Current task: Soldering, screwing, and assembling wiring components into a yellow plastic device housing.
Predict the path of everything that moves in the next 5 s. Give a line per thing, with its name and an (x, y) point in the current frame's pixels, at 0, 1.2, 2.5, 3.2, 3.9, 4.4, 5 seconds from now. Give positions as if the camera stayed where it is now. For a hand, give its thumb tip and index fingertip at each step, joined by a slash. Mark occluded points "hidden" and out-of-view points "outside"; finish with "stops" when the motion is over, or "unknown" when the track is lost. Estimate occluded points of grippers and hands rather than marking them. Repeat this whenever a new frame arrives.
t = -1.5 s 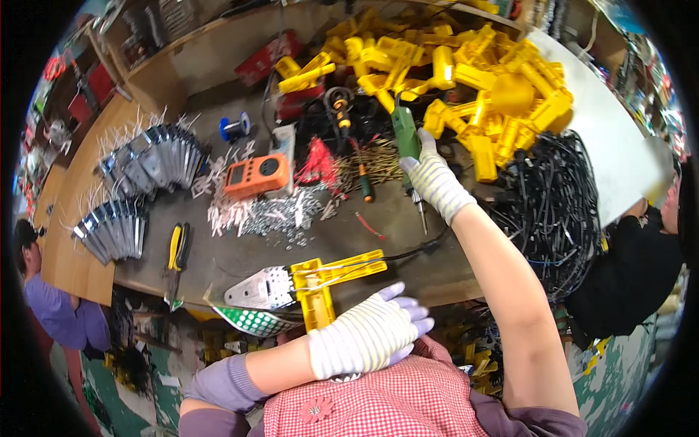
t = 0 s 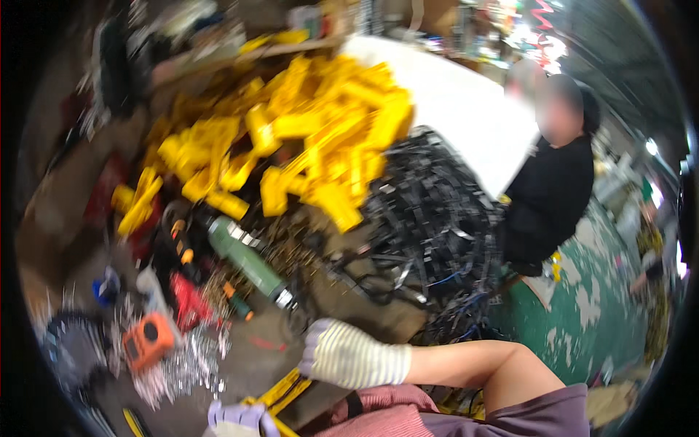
yellow device body with metal heating plate: (268, 406) (250, 405) (268, 413) (267, 416) (269, 411) (273, 408) (252, 421)
yellow plastic housing cover: (336, 202) (336, 202) (336, 202) (320, 185) (338, 332) (385, 318) (278, 413)
left hand: (266, 413)/(258, 404) (263, 421)/(251, 409) outside/(296, 430) outside/(287, 424) outside/(287, 424) outside/(290, 424) outside/(245, 427)
right hand: (316, 375)/(313, 368) (280, 413)/(269, 402) (289, 403)/(270, 399) (335, 206)/(334, 193) (338, 335)/(326, 287) (352, 305)/(346, 293) (293, 402)/(269, 383)

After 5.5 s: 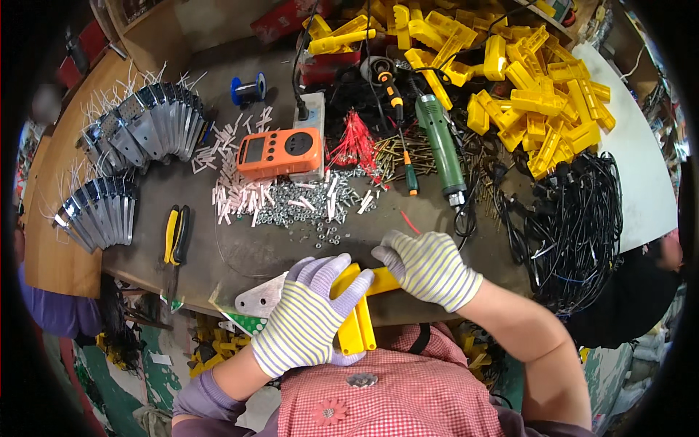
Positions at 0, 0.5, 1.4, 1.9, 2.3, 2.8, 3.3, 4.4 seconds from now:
yellow plastic housing cover: (355, 300) (353, 302) (399, 278) (393, 277) (368, 297) (368, 297) (368, 297) (347, 301)
small bunch of brass screws: hidden hidden hidden hidden (491, 170) (412, 274) (379, 296) hidden
left hand: (361, 351)/(367, 277) (352, 357)/(360, 279) (413, 323)/(415, 245) (410, 317)/(414, 248) (392, 259)/(414, 235) (399, 281)/(407, 266) (358, 252)/(361, 244) (391, 274)/(386, 263)
right hand: (376, 252)/(391, 247) (376, 252)/(390, 253) (488, 233)/(493, 230) (480, 209)/(482, 206) (489, 171)/(492, 163) (422, 243)/(412, 228) (395, 299)/(395, 287) (386, 333)/(373, 317)

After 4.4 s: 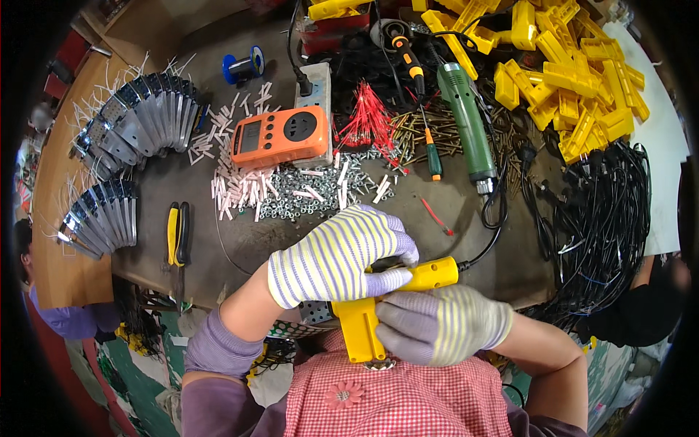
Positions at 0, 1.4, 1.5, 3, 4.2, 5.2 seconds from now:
yellow device body with metal heating plate: (336, 300) (336, 300) (336, 300) (336, 300) (338, 285) (338, 284)
yellow plastic housing cover: (360, 308) (359, 296) (359, 296) (359, 296) (363, 290) (386, 290)
left hand: (409, 276)/(404, 262) (342, 249)/(339, 235) (342, 238)/(338, 225) (334, 191)/(332, 185) (353, 366)/(375, 351) (428, 286)/(415, 258)
right hand: (402, 338)/(388, 323) (383, 206)/(377, 174) (378, 196)/(368, 167) (391, 352)/(372, 331) (454, 277)/(468, 241) (447, 284)/(439, 268)

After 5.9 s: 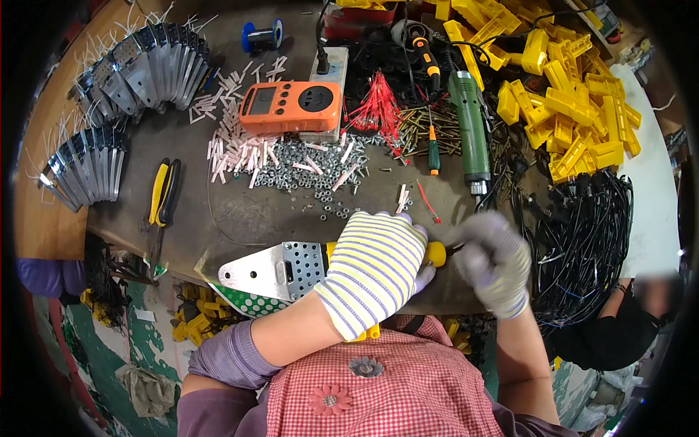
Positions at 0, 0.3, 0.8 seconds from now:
green electric screwdriver: (471, 131) (481, 131) (576, 214)
right hand: (466, 238)/(462, 224) (466, 148)/(496, 114) (559, 240)/(536, 127)

